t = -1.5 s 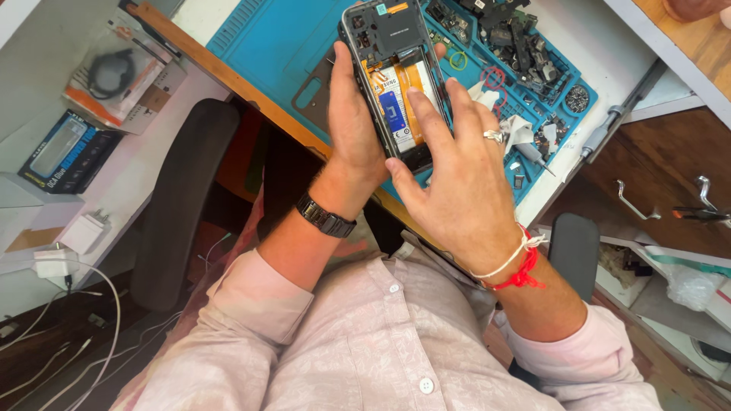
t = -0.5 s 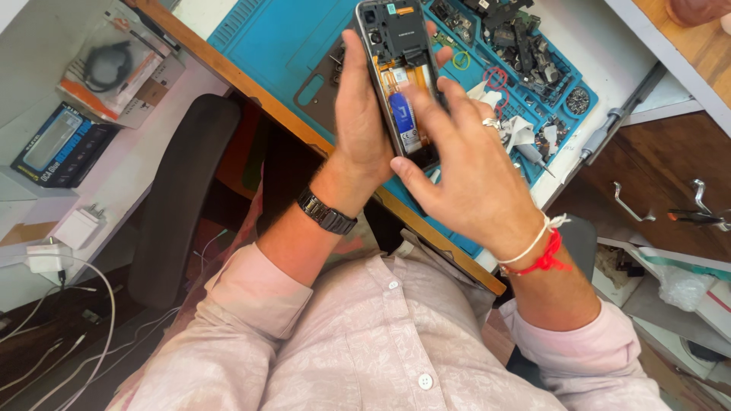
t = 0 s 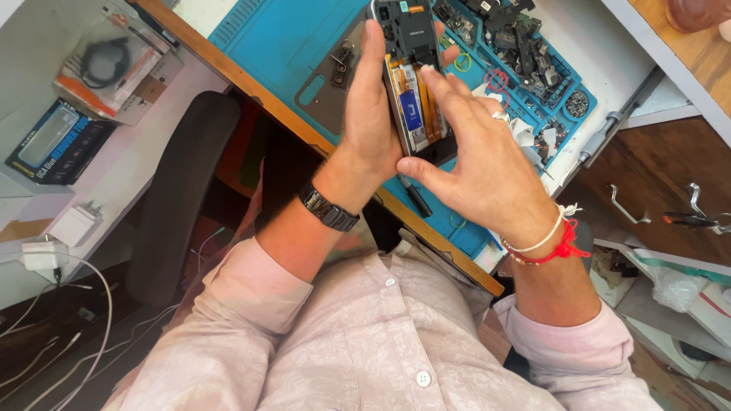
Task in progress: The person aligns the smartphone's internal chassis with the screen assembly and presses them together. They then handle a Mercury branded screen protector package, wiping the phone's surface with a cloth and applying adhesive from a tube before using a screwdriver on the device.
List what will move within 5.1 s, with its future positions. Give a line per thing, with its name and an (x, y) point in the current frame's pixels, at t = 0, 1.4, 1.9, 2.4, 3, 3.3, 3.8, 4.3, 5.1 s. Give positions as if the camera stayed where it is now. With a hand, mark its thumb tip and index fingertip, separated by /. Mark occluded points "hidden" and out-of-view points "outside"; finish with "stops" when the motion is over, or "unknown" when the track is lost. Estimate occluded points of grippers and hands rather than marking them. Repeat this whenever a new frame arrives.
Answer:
smartphone with back cover removed: (412, 78) (415, 97) (429, 93) (440, 116) (444, 150) (440, 195) (440, 213) (442, 217) (444, 223)
white and orange Mercury package: hidden outside (488, 73) (481, 121) (479, 158) (399, 236) (394, 256) (397, 259) (397, 265)
left hand: (362, 28)/(421, 17) (399, 35)/(449, 32) (409, 41)/(439, 40) (427, 67)/(417, 26) (423, 72)/(437, 77) (430, 122)/(438, 132) (432, 142)/(435, 141) (436, 146)/(438, 155) (439, 146)/(437, 169)
right hand: (403, 171)/(432, 70) outside (493, 55)/(501, 8) (468, 105)/(465, 73) (469, 140)/(471, 110) (490, 135)/(473, 135) (480, 150)/(466, 160) (488, 149)/(472, 168) (484, 157)/(478, 180)

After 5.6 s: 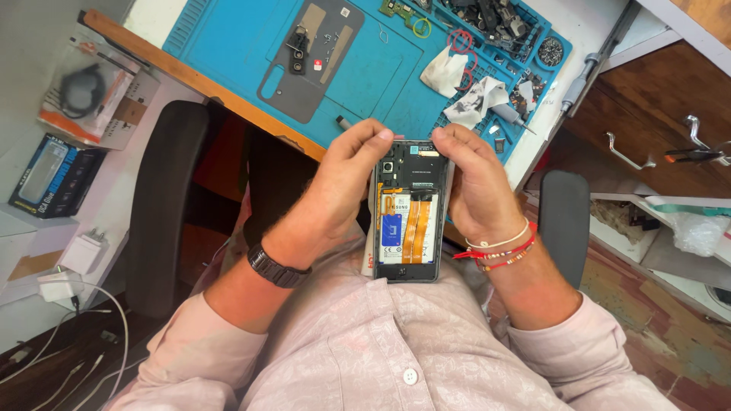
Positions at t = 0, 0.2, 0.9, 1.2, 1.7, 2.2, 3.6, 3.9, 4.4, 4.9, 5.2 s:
smartphone with back cover removed: (410, 208) (411, 209) (415, 206) (413, 204) (413, 157) (414, 108) (414, 113) (416, 107) (447, 106) (440, 119) (441, 113)
white and orange Mercury package: (371, 228) (371, 229) (376, 213) (372, 209) (377, 150) (376, 108) (396, 148) (410, 141) (441, 118) (443, 133) (436, 133)
left hand: (386, 134)/(395, 152) (395, 133)/(404, 149) (389, 167)/(405, 176) (391, 167)/(401, 173) (388, 163)/(397, 166) (394, 145)/(394, 126) (409, 122)/(420, 124) (373, 93)/(421, 118) (407, 123)/(391, 91) (395, 129)/(393, 113) (394, 132)/(387, 127)
right hand: (440, 131)/(439, 146) (445, 132)/(443, 148) (449, 146)/(434, 149) (442, 181)/(427, 181) (448, 144)/(424, 148) (437, 131)/(420, 132) (451, 153)/(440, 118) (444, 151)/(437, 116) (463, 131)/(468, 102) (448, 142)/(460, 115) (450, 142)/(468, 113)

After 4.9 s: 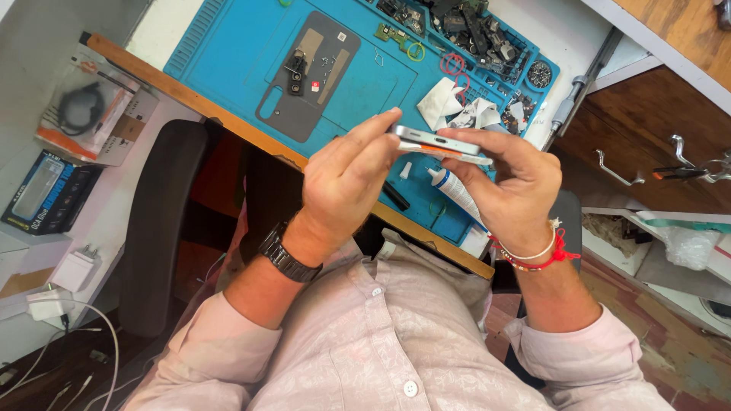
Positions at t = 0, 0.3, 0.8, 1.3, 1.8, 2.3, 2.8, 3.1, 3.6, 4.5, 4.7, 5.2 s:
smartphone with back cover removed: (436, 138) (438, 133) (441, 130) (439, 125) (437, 122) (445, 121) (451, 119) (442, 118) (443, 121) (442, 117) (446, 113) (423, 111)
white and orange Mercury package: (440, 152) (433, 152) (438, 142) (435, 140) (433, 146) (437, 147) (440, 144) (437, 143) (436, 142) (428, 138) (425, 137) (414, 126)
left hand: (394, 148)/(392, 133) (392, 150)/(386, 146) (423, 147)/(406, 99) (426, 140)/(423, 105) (433, 135)/(423, 107) (434, 126)/(434, 110) (413, 124)/(430, 110) (416, 133)/(413, 128) (420, 135)/(419, 128) (408, 122)/(400, 114) (403, 118)/(420, 88) (374, 116)/(369, 81)
right hand: (444, 159)/(455, 135) (446, 160)/(463, 132) (447, 152)/(463, 120) (439, 144)/(460, 112) (443, 143)/(460, 111) (451, 135)/(462, 116) (452, 133)/(467, 110) (449, 137)/(464, 112) (445, 142)/(465, 114) (443, 136)/(466, 114) (442, 137)/(475, 103) (449, 144)/(454, 111)

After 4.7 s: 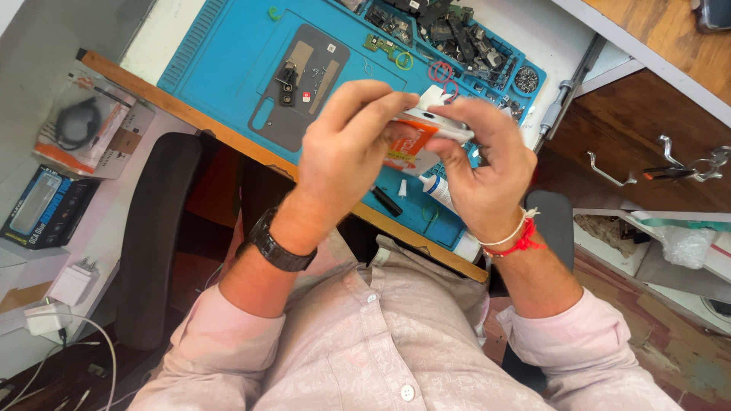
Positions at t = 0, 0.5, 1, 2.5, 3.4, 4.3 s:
smartphone with back cover removed: (429, 116) (408, 116) (394, 120) (438, 113) (436, 119) (450, 67)
white and orange Mercury package: (411, 140) (400, 130) (388, 140) (437, 135) (433, 141) (427, 126)
left hand: (390, 122)/(403, 93) (362, 122)/(354, 88) (369, 128)/(376, 105) (408, 133)/(415, 103) (413, 145)/(409, 99) (443, 73)/(434, 53)
right hand: (427, 140)/(457, 106) (435, 146)/(438, 114) (404, 140)/(406, 112) (449, 132)/(468, 99) (443, 145)/(460, 111) (458, 86)/(466, 54)

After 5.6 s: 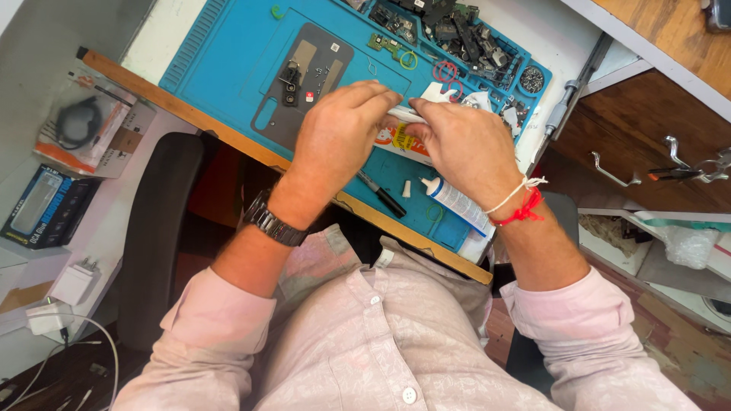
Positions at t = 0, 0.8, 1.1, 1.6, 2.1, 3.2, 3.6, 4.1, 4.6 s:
smartphone with back cover removed: (405, 112) (434, 115) (440, 115) (456, 116) (463, 145) (457, 140) (470, 142) (478, 141) (483, 139)
white and orange Mercury package: (399, 137) (427, 144) (428, 139) (445, 143) (449, 158) (402, 231) (406, 268) (430, 255) (385, 213)
left hand: (382, 117)/(396, 94) (417, 124)/(420, 106) (412, 117)/(414, 115) (430, 116)/(443, 101) (438, 143)/(456, 129) (371, 192)/(370, 184) (454, 230)/(465, 201) (467, 242)/(497, 226) (469, 250)/(509, 233)
right hand: (409, 129)/(413, 106) (433, 128)/(432, 115) (445, 135)/(449, 109) (465, 136)/(472, 110) (496, 146)/(465, 106) (513, 136)/(429, 113) (523, 123)/(443, 109) (534, 125)/(452, 110) (549, 133)/(457, 109)

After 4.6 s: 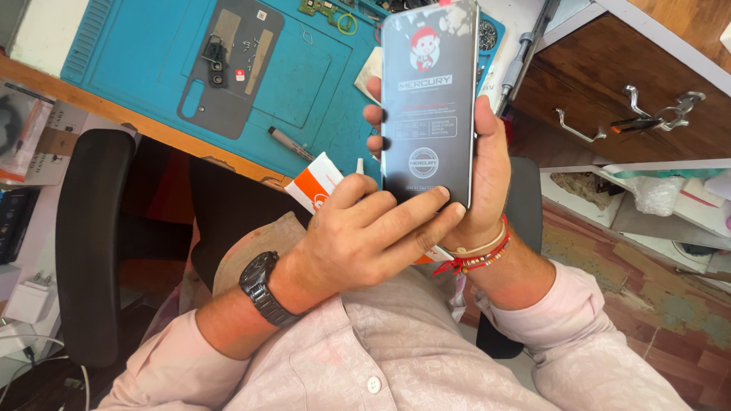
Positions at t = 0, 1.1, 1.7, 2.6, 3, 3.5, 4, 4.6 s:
smartphone with back cover removed: (428, 107) (443, 105) (454, 103) (418, 158) (416, 169) (405, 175) (395, 161) (385, 143)
white and orange Mercury package: (331, 194) (375, 229) (375, 277) (341, 230) (343, 232) (347, 228) (361, 243) (358, 210)
left hand: (422, 225)/(458, 203) (415, 214)/(376, 201) (402, 202)/(394, 178) (355, 119)/(353, 65) (351, 120)/(349, 81) (347, 120)/(344, 83) (388, 136)/(362, 81) (380, 117)/(352, 69)
right hand: (492, 95)/(400, 77) (489, 95)/(413, 55) (504, 94)/(419, 67) (480, 140)/(413, 133) (479, 154)/(412, 148) (464, 161)/(396, 149) (445, 176)/(400, 148) (427, 148)/(380, 135)

